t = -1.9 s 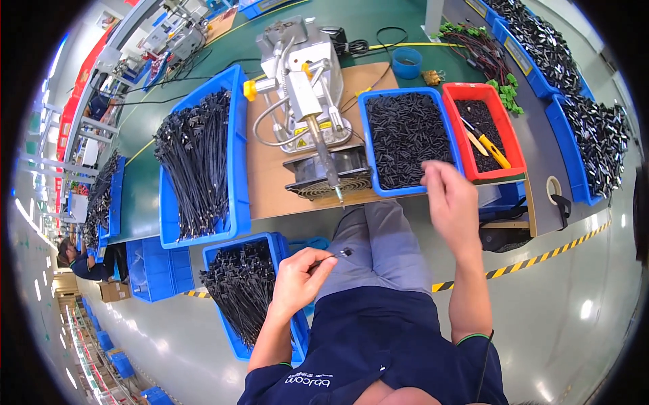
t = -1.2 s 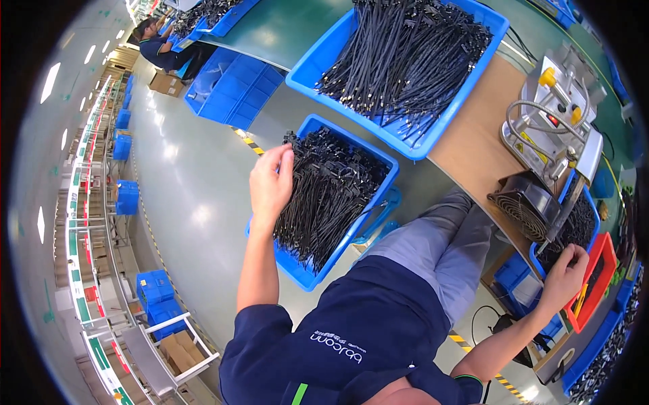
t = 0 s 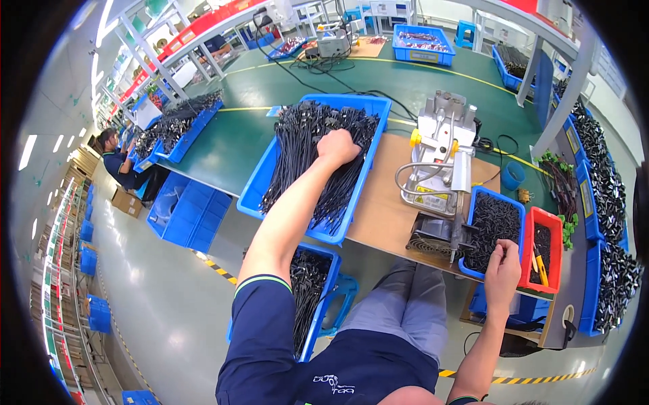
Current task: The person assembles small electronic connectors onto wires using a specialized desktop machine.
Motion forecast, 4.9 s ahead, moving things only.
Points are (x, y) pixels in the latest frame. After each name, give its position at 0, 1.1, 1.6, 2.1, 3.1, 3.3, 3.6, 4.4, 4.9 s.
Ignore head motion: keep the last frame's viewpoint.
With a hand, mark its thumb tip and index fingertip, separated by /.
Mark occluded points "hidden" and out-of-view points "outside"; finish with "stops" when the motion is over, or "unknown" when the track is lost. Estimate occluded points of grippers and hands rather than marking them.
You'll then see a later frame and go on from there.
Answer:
black cable with connector: hidden (403, 286) (435, 321) (435, 315) (431, 307) (431, 307) (430, 307) (427, 297) (428, 289)
left hand: (351, 148)/(341, 146) (389, 285)/(401, 282) (424, 322)/(423, 324) (427, 318)/(426, 319) (431, 312)/(433, 302) (430, 311)/(429, 303) (429, 311)/(426, 306) (425, 302)/(424, 297) (426, 294)/(424, 288)
right hand: (499, 247)/(500, 245) (491, 291)/(491, 285) (447, 321)/(446, 312) (441, 319)/(442, 308) (438, 317)/(443, 307) (439, 316)/(445, 305) (439, 316)/(443, 305) (455, 308)/(453, 301) (438, 300)/(444, 299)

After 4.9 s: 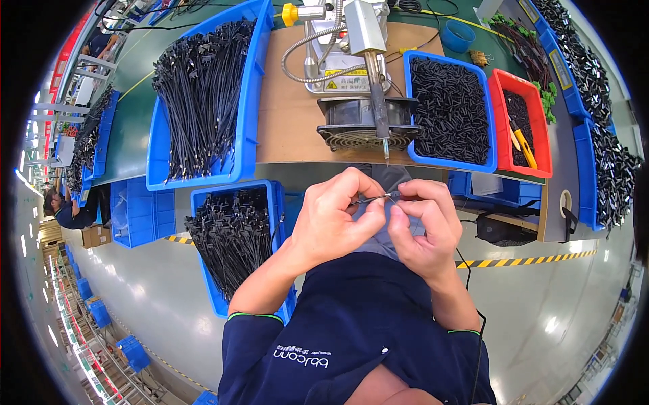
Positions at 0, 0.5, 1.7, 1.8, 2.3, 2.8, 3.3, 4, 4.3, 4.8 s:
black cable with connector: (375, 197) (372, 183) (372, 171) (372, 172) (373, 171) (369, 192) (268, 228) hidden hidden hidden
left hand: (375, 204)/(369, 197) (373, 190)/(365, 182) (373, 175)/(365, 168) (373, 175)/(366, 168) (373, 177)/(366, 171) (369, 197)/(365, 196) (271, 230)/(266, 226) (171, 221)/(172, 216) (179, 123)/(178, 115) (247, 67)/(241, 70)
right hand: (393, 209)/(401, 207) (393, 195)/(399, 195) (391, 178)/(397, 179) (390, 180)/(397, 180) (390, 190)/(399, 188) (431, 190)/(437, 185) (456, 123)/(463, 123) (484, 121)/(486, 116) (489, 153)/(489, 140) (462, 197)/(464, 186)

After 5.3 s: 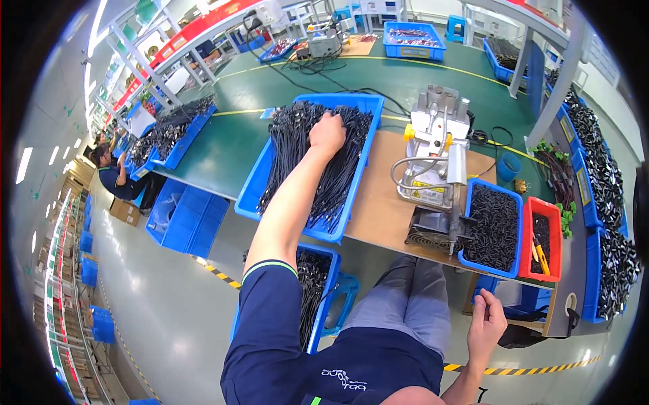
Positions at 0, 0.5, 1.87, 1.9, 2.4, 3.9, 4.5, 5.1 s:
black cable with connector: hidden (356, 104) (437, 309) (437, 309) (434, 300) (431, 286) (432, 273) (434, 260)
left hand: (340, 129)/(336, 126) (355, 117)/(349, 106) (429, 312)/(431, 310) (429, 312)/(431, 310) (430, 305)/(433, 296) (428, 292)/(427, 286) (430, 276)/(428, 272) (432, 265)/(430, 259)
right hand: (478, 300)/(481, 294) (468, 297)/(469, 291) (441, 316)/(444, 302) (442, 316)/(445, 301) (442, 310)/(447, 300) (444, 298)/(451, 297) (443, 286)/(451, 285) (445, 275)/(454, 275)

